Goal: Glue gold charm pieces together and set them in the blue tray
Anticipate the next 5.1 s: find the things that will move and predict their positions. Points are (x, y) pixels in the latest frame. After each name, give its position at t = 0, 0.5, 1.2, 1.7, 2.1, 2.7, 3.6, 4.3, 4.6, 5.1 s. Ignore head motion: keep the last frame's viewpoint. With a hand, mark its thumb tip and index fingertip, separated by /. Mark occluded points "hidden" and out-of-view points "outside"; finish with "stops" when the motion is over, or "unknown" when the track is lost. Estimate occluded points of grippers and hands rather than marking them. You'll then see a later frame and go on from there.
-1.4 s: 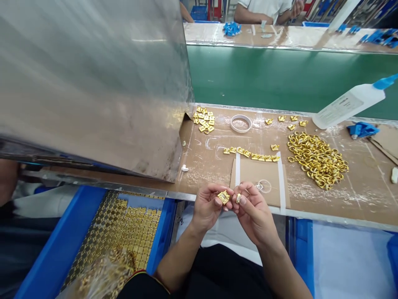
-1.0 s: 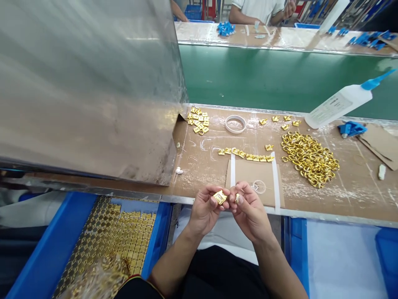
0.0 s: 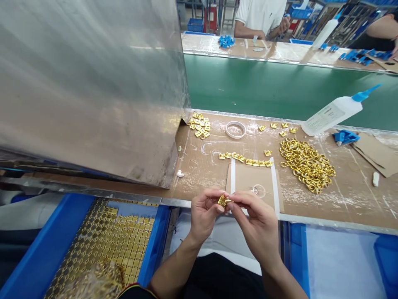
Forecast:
gold square charm piece: (222, 201) (221, 200) (213, 195) (213, 197) (212, 202) (212, 199) (214, 201) (206, 199) stops
gold ring piece: (227, 201) (224, 199) (215, 195) (216, 197) (215, 200) (215, 196) (218, 199) (210, 198) stops
left hand: (225, 209)/(223, 196) (226, 207)/(223, 195) (212, 201)/(213, 192) (211, 199)/(212, 195) (211, 203)/(214, 202) (211, 194)/(215, 201) (213, 195)/(216, 201) (210, 185)/(209, 198) (210, 184)/(210, 200) (211, 186)/(211, 196)
right hand: (228, 203)/(226, 199) (226, 200)/(221, 198) (220, 200)/(211, 190) (222, 199)/(211, 194) (221, 199)/(210, 195) (217, 198)/(215, 198) (222, 202)/(219, 203) (217, 200)/(214, 198) (215, 200)/(213, 196) (216, 201)/(213, 200)

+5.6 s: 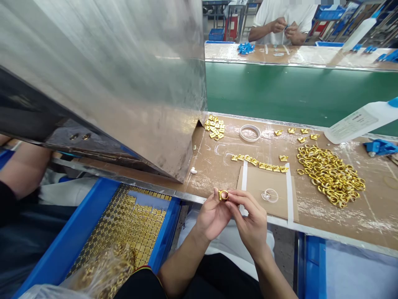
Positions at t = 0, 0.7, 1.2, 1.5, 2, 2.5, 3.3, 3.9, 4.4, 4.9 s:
gold square charm piece: (220, 195) (222, 196) (226, 198) (225, 197) (226, 197) (224, 197) (221, 197) (222, 199) (221, 207) (217, 212)
gold ring piece: (224, 195) (226, 196) (229, 197) (229, 196) (230, 196) (228, 197) (225, 196) (225, 196) (225, 206) (223, 212)
left hand: (224, 183)/(224, 195) (223, 182)/(226, 195) (227, 185)/(229, 198) (227, 183)/(229, 197) (226, 183)/(229, 199) (226, 183)/(228, 199) (223, 181)/(224, 199) (219, 192)/(225, 204) (217, 207)/(223, 212) (215, 210)/(219, 217)
right hand: (229, 201)/(226, 198) (229, 201)/(227, 199) (233, 201)/(232, 202) (232, 200)/(232, 200) (232, 200)/(232, 201) (231, 201)/(230, 202) (228, 202)/(226, 200) (228, 206)/(223, 200) (230, 213)/(225, 210) (226, 219)/(222, 218)

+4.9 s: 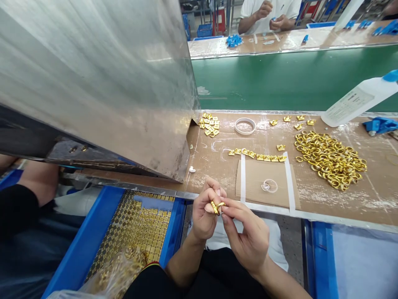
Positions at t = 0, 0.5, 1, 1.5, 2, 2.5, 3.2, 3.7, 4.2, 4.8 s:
gold square charm piece: (214, 207) (216, 200) (226, 198) (225, 198) (225, 199) (226, 203) hidden hidden hidden (201, 186)
gold ring piece: (220, 206) (220, 199) (229, 197) (228, 198) hidden hidden hidden hidden hidden (205, 186)
left hand: (210, 205)/(217, 212) (212, 190)/(217, 205) (224, 199)/(227, 205) (226, 201)/(228, 207) (226, 199)/(227, 207) (226, 205)/(228, 211) unknown
right hand: (224, 213)/(219, 212) (226, 213)/(220, 211) (244, 208)/(236, 206) (239, 198)/(232, 198) (235, 198)/(227, 198) (229, 210)/(226, 206) (230, 224)/(219, 208) unknown

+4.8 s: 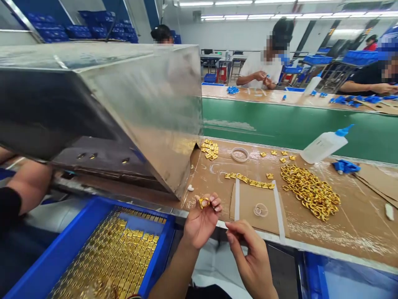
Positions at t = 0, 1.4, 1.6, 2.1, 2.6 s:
gold square charm piece: (201, 202) (200, 215) (201, 216) (203, 219) (205, 219)
gold ring piece: (205, 202) (204, 213) (205, 213) (205, 217) hidden
left hand: (202, 190)/(202, 205) (197, 210)/(203, 218) (196, 214)/(204, 216) (204, 229)/(201, 208) (209, 226)/(210, 213)
right hand: (229, 233)/(223, 229) (201, 222)/(199, 218) (201, 224)/(199, 220) (207, 221)/(204, 215) (210, 221)/(205, 217)

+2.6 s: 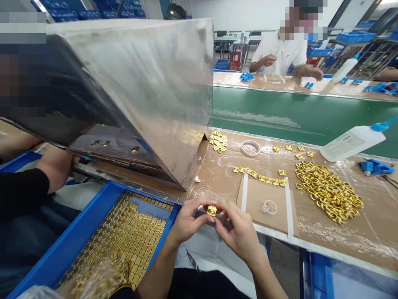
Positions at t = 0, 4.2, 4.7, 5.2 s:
left hand: (215, 218)/(216, 205) (142, 226)/(143, 225) (186, 266)/(195, 250) (210, 261)/(212, 235)

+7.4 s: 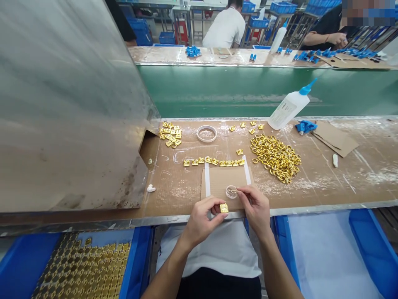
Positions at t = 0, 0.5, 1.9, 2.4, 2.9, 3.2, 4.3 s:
thin glue applicator stick: (236, 191) (236, 191) (238, 189) (240, 196) (227, 205) (226, 205) (223, 205)
right hand: (238, 190)/(234, 191) (239, 189)/(233, 192) (243, 186)/(237, 188) (249, 192)/(242, 193) (233, 202)/(226, 204) (233, 202)/(226, 205) (229, 204)/(223, 206)

